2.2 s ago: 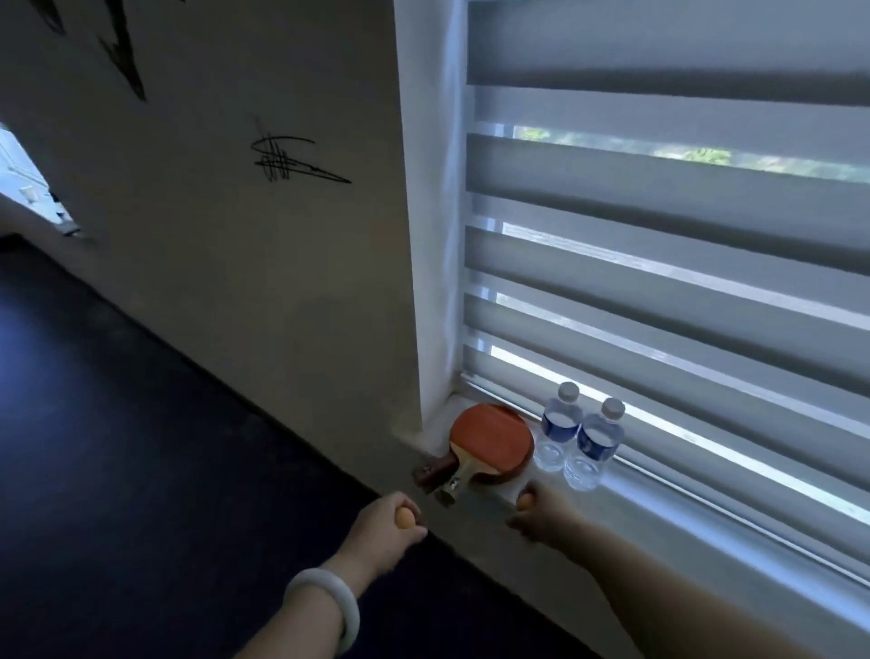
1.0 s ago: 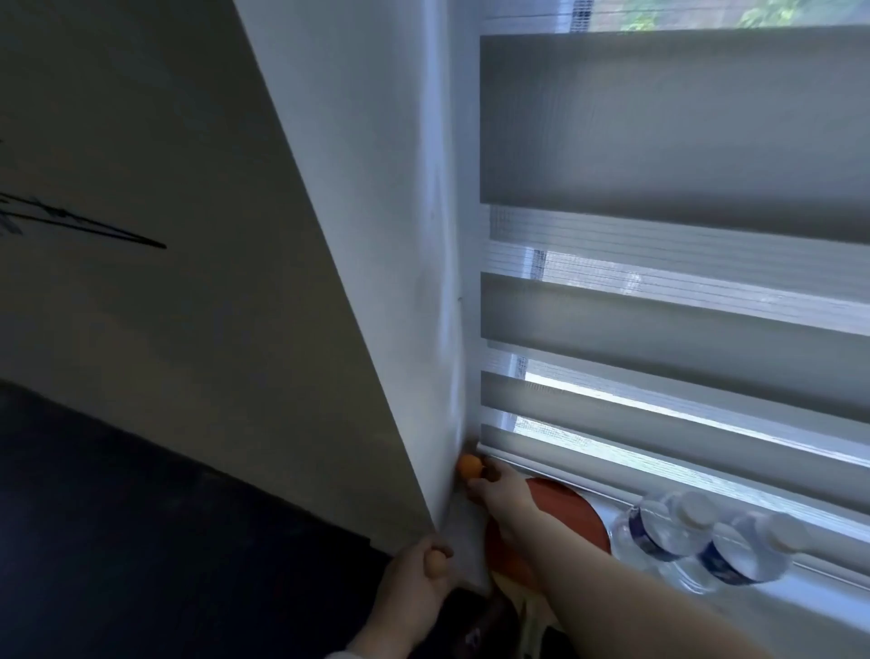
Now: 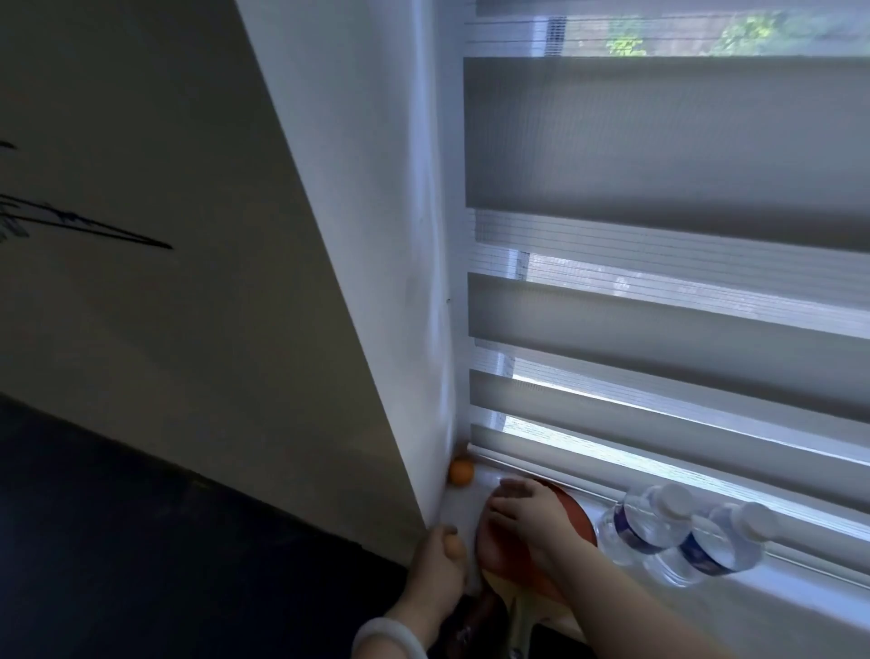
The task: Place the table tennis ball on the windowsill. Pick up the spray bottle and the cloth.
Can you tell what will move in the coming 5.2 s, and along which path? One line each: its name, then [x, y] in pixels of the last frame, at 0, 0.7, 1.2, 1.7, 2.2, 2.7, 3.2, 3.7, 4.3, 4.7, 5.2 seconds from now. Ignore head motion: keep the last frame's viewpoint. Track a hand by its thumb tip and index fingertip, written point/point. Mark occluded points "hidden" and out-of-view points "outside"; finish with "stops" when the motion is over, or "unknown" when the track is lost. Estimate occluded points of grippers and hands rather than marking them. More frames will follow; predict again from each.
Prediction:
orange table tennis ball: [451, 543] [491, 477] [495, 477] [494, 477] [494, 477] [494, 477] hidden hidden hidden hidden hidden
left hand: [458, 551]/[455, 532] [491, 503]/[472, 474] [500, 502]/[477, 464] [494, 503]/[481, 460] [481, 523]/[464, 484] outside unknown
right hand: [490, 511]/[497, 489] [565, 586]/[568, 561] [574, 598]/[573, 570] [573, 601]/[574, 572] [568, 624]/[567, 587] outside outside outside outside outside outside

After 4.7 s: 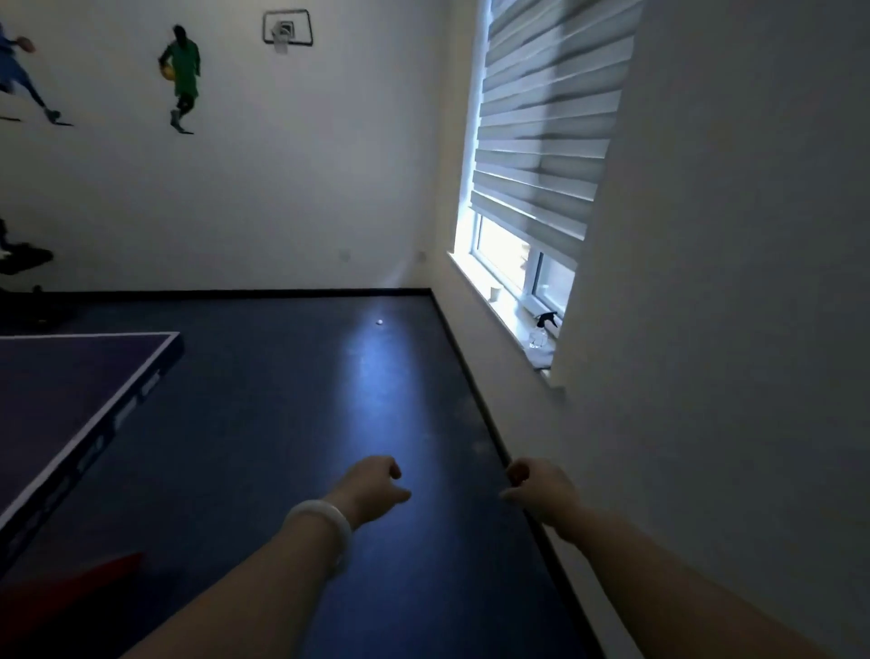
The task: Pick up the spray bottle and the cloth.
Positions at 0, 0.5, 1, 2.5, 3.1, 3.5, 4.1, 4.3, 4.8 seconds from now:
clear spray bottle with black trigger: [541, 334] [541, 334] [541, 334] [538, 333] [486, 319] [440, 296] [348, 328] [337, 358] [279, 427]
grey cleaning cloth: [540, 357] [540, 357] [540, 357] [548, 365] [518, 336] [469, 305] [360, 325] [343, 346] [265, 414]
left hand: [409, 492]/[397, 476] [470, 369]/[459, 361] [486, 328]/[480, 327] [546, 332]/[546, 328] [492, 315]/[491, 314] [445, 292]/[444, 291] [345, 317]/[348, 319] [325, 338]/[329, 350] [262, 405]/[260, 416]
right hand: [500, 501]/[509, 480] [523, 374]/[529, 370] [526, 333]/[530, 337] [528, 359]/[545, 345] [519, 329]/[515, 327] [468, 297]/[470, 295] [359, 314]/[359, 313] [341, 334]/[340, 332] [252, 397]/[255, 396]

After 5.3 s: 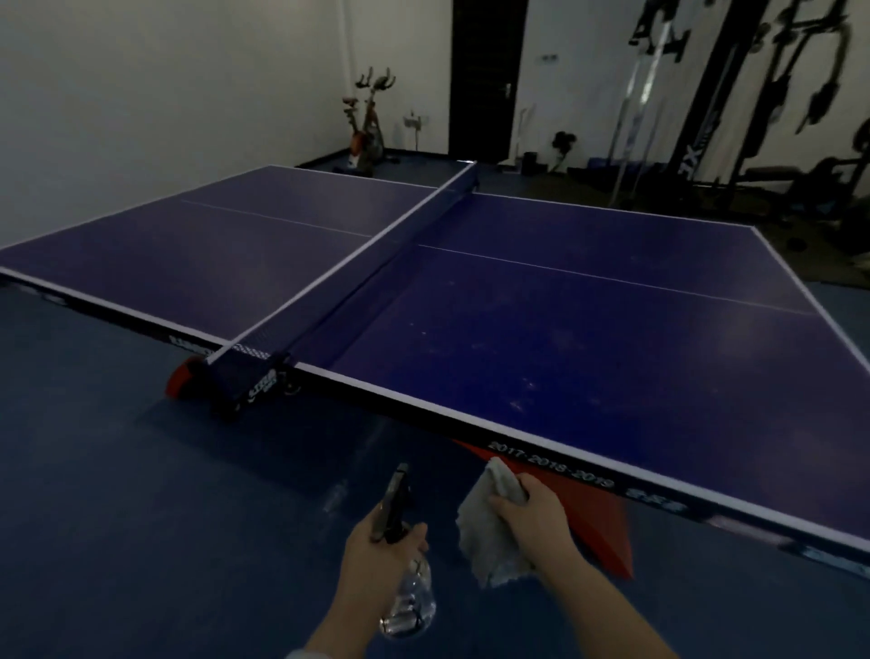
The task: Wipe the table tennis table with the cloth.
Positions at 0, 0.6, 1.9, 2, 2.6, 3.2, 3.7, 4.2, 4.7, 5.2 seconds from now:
clear spray bottle with black trigger: [402, 571] [328, 429] [304, 406] [303, 407] [296, 406] [299, 402] [305, 404] [299, 395] [290, 387] [286, 389]
grey cleaning cloth: [492, 524] [387, 384] [348, 374] [349, 375] [348, 373] [348, 373] [347, 372] [349, 370] [348, 315] [337, 358]
left hand: [422, 533]/[413, 533] [340, 397]/[332, 386] [320, 387]/[319, 388] [317, 390]/[318, 391] [313, 391]/[310, 388] [320, 387]/[327, 379] [325, 387]/[328, 385] [321, 379]/[320, 372] [308, 368]/[306, 359] [299, 367]/[293, 359]
right hand: [496, 502]/[498, 502] [388, 364]/[383, 364] [356, 375]/[348, 366] [355, 376]/[349, 366] [356, 376]/[345, 363] [355, 376]/[346, 363] [354, 374]/[345, 363] [355, 373]/[345, 361] [355, 313]/[348, 308] [339, 374]/[333, 351]

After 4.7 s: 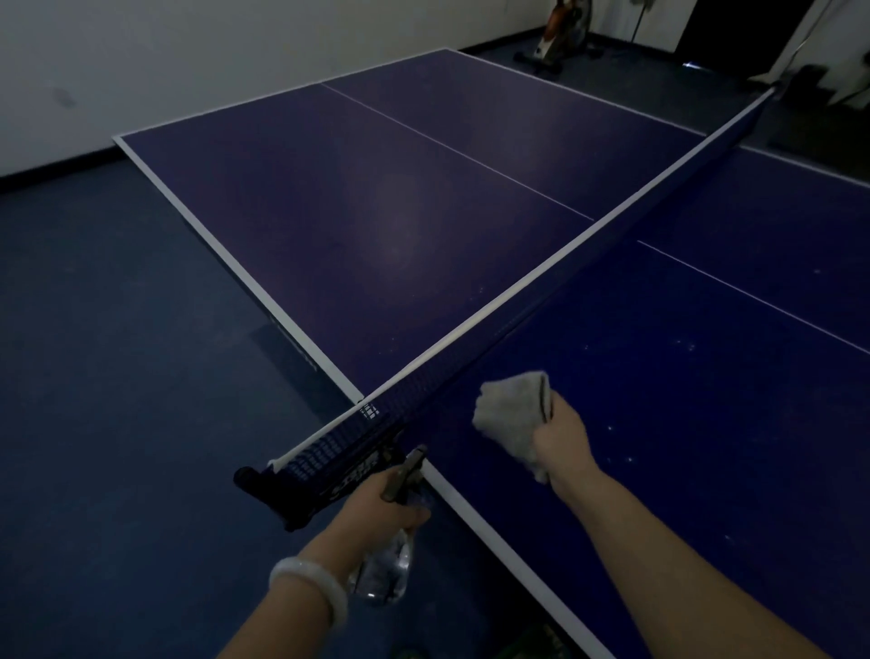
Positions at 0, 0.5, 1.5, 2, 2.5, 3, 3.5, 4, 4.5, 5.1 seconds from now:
clear spray bottle with black trigger: [389, 543] [382, 545] [378, 537] [385, 508] [421, 431] [440, 406] [429, 411] stops
grey cleaning cloth: [515, 419] [473, 461] [502, 397] [520, 405] [550, 434] [548, 445] [541, 514] [619, 556] [611, 483] [578, 408]
left hand: [426, 513]/[426, 491] [411, 502]/[405, 476] [400, 492]/[390, 480] [411, 462]/[402, 431] [450, 404]/[437, 375] [467, 414]/[442, 373] [465, 493]/[460, 466] [531, 451]/[511, 411] [529, 445]/[503, 418] [529, 444]/[505, 416]
right hand: [528, 414]/[520, 411] [470, 495]/[469, 444] [480, 406]/[479, 370] [494, 411]/[499, 376] [520, 430]/[533, 407] [528, 430]/[541, 398] [510, 513]/[517, 481] [588, 551]/[596, 507] [588, 478]/[593, 442] [552, 405]/[553, 371]

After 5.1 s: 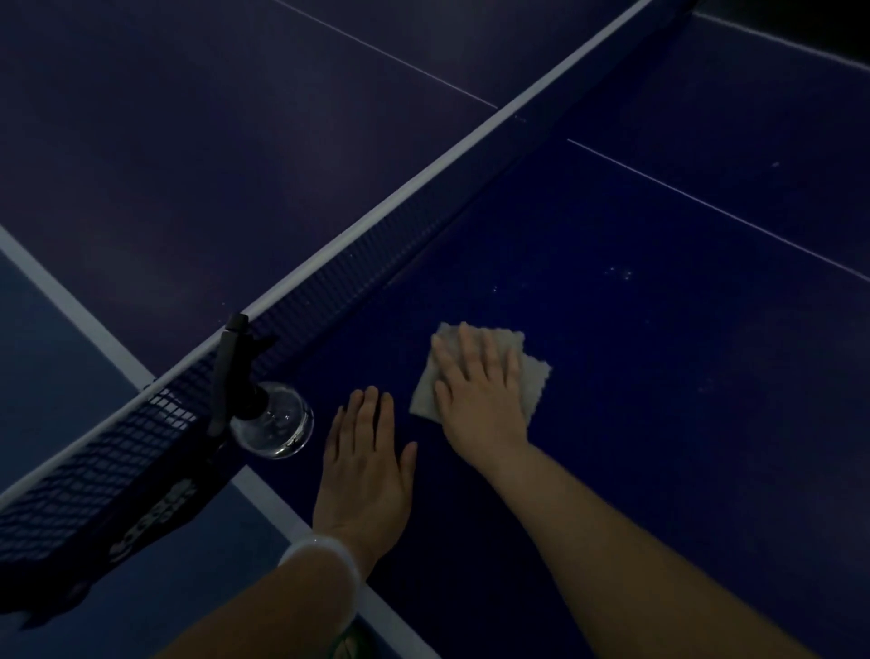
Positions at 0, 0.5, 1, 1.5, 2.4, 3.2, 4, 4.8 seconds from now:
grey cleaning cloth: [478, 376] [494, 452] [498, 551] outside outside outside outside outside
left hand: [407, 439]/[381, 399] [408, 440]/[382, 399] [409, 444]/[380, 395] [407, 448]/[379, 400] [616, 617]/[577, 531] stops
right hand: [444, 376]/[445, 330] [460, 459]/[461, 405] [455, 544]/[478, 483] [476, 653]/[509, 586] outside outside/[670, 614] outside outside

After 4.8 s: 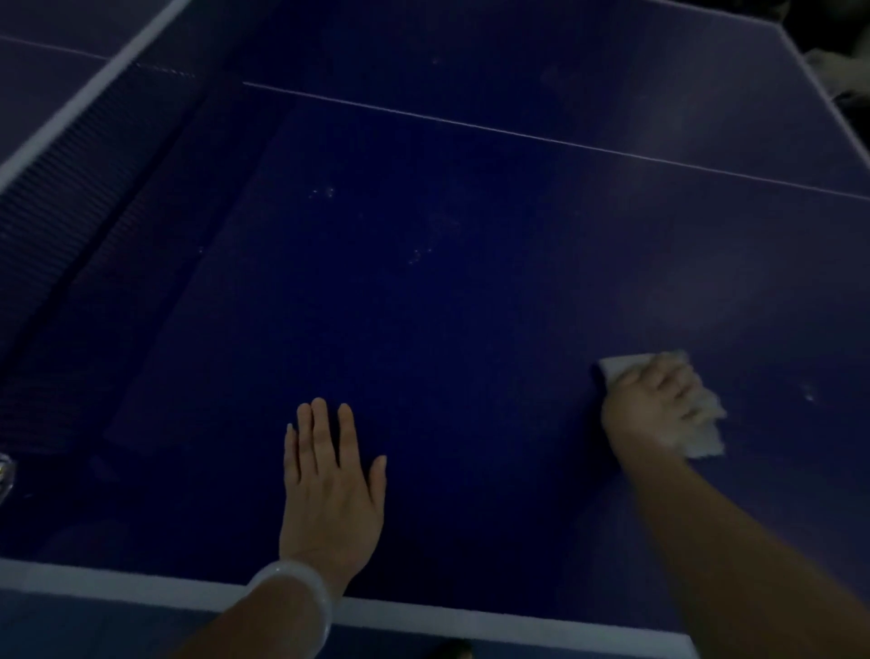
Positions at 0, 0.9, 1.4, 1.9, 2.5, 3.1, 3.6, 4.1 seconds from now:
grey cleaning cloth: [663, 405] [567, 562] [657, 595] [805, 603] outside outside [862, 520] [805, 465]
left hand: [377, 458]/[338, 415] [373, 464]/[336, 417] [436, 459]/[428, 413] [579, 454]/[540, 409] [583, 455]/[539, 407] [580, 457]/[538, 411] [588, 456]/[537, 410] [588, 455]/[537, 410]
right hand: [636, 379]/[672, 365] [528, 557]/[544, 499] [627, 567]/[656, 524] [775, 588]/[782, 537] outside outside [842, 500]/[855, 465] [774, 452]/[800, 412]

